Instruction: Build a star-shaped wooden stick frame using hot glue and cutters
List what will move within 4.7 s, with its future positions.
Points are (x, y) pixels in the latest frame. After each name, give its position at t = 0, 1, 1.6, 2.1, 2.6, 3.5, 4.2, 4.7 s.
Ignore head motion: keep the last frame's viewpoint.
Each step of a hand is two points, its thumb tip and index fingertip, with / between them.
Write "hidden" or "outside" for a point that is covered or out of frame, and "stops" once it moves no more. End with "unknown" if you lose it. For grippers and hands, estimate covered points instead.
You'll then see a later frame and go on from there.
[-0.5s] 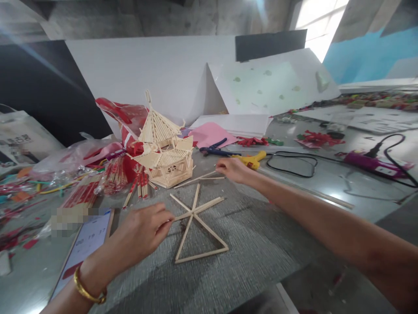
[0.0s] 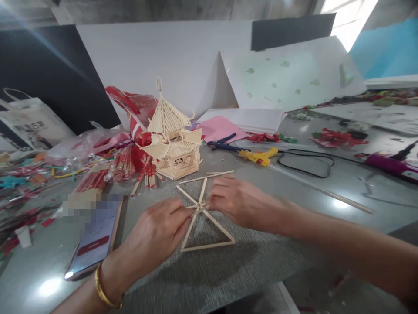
wooden stick: (193, 208) (204, 220) (205, 245) (214, 246) (214, 247) (214, 246) (215, 246) (213, 227)
left hand: (190, 216)/(194, 219) (188, 216)/(194, 222) (187, 228)/(190, 230) (195, 246)/(196, 255) (193, 243)/(193, 255) (193, 244)/(193, 255) (193, 244)/(193, 255) (187, 224)/(188, 219)
right hand: (212, 204)/(217, 213) (244, 242)/(235, 244) (244, 245)/(234, 246) (240, 248)/(235, 248) (240, 249)/(236, 249) (237, 246)/(236, 250) (238, 245)/(237, 249) (246, 246)/(245, 252)

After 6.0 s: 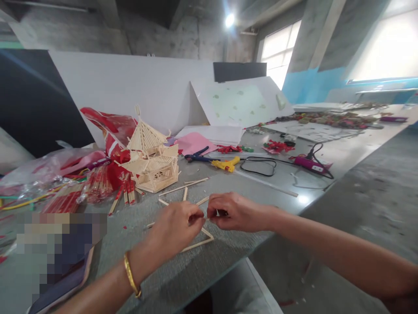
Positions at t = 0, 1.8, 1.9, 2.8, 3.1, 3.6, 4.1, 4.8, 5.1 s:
wooden stick: (203, 217) (176, 189) (175, 188) (181, 188) (189, 187) (195, 186) stops
blue-handled cutters: (199, 156) (199, 156) (199, 154) (236, 205) (231, 215) (233, 216) (230, 215) (230, 218) (230, 220)
left hand: (200, 219)/(203, 224) (164, 197)/(165, 205) (163, 197)/(165, 204) (173, 198)/(173, 205) (182, 197)/(182, 205) (188, 194)/(190, 201) (188, 193)/(188, 193) stops
right hand: (219, 219)/(214, 223) (198, 154)/(198, 152) (197, 154)/(198, 152) (241, 217)/(236, 218) (235, 229)/(233, 224) (235, 230)/(233, 225) (231, 231)/(232, 227) (228, 232)/(229, 229) (227, 233)/(229, 232)

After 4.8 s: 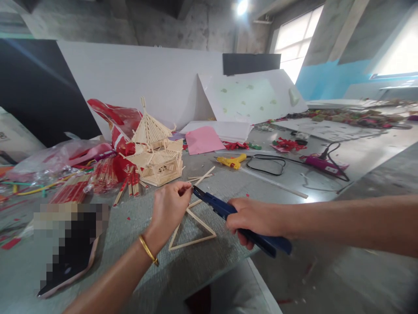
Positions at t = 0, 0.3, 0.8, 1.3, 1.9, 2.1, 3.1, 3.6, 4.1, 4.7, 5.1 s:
wooden stick: (199, 181) (200, 183) (201, 187) (200, 188) (195, 176) (192, 178) (191, 175) (181, 171) (184, 196) (194, 227) (175, 211)
blue-handled cutters: (235, 217) (235, 219) (235, 220) (232, 219) (226, 192) (221, 188) (219, 181) (224, 168) (190, 161) (197, 162) (197, 162)
left hand: (190, 189)/(192, 187) (191, 189)/(192, 187) (191, 193)/(193, 188) (191, 193)/(192, 188) (187, 183)/(186, 191) (184, 181)/(183, 186) (190, 186)/(186, 183) (177, 175)/(178, 184) (182, 199)/(182, 202) (190, 226)/(192, 231) (174, 215)/(170, 219)
right hand: (232, 231)/(233, 228) (231, 232)/(232, 231) (230, 231)/(232, 234) (230, 230)/(231, 234) (216, 201)/(225, 203) (210, 198)/(220, 197) (210, 192)/(223, 189) (211, 171)/(221, 175) (190, 164)/(195, 162) (197, 200)/(197, 203) (207, 228)/(209, 229)

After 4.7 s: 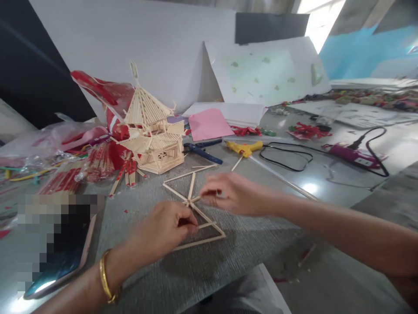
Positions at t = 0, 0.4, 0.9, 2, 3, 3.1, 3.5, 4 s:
wooden stick: (199, 227) (177, 207) (159, 209) (206, 227) (214, 226) (214, 226) (215, 227) (203, 206)
left hand: (195, 226)/(197, 231) (176, 212)/(172, 215) (166, 206)/(161, 211) (208, 226)/(208, 234) (209, 228)/(212, 236) (209, 228)/(212, 237) (210, 230)/(211, 237) (207, 210)/(201, 215)
right hand: (203, 197)/(204, 199) (215, 228)/(217, 229) (218, 219)/(220, 223) (229, 191)/(229, 193) (231, 190)/(231, 192) (231, 190)/(230, 192) (232, 191)/(231, 193) (252, 145)/(244, 142)

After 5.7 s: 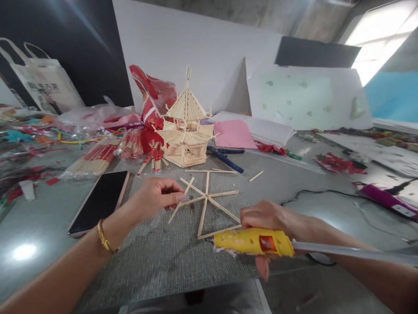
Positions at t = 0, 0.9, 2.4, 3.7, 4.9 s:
yellow hot glue gun: hidden (243, 239) (242, 241) (260, 241) (275, 240)

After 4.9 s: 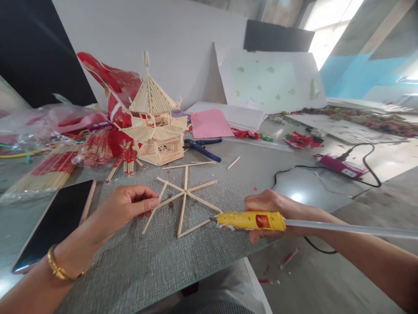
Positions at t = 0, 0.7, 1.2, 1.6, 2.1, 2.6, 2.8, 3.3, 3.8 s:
yellow hot glue gun: (251, 222) (254, 221) (261, 218) (264, 217) (260, 220) (254, 222) (251, 223) (242, 224) (250, 221)
right hand: (252, 244)/(260, 225) (255, 241)/(265, 226) (260, 236)/(269, 225) (262, 234)/(273, 224) (260, 238)/(271, 226) (255, 240)/(266, 226) (252, 243)/(263, 227) (243, 245)/(256, 229) (251, 241)/(261, 228)

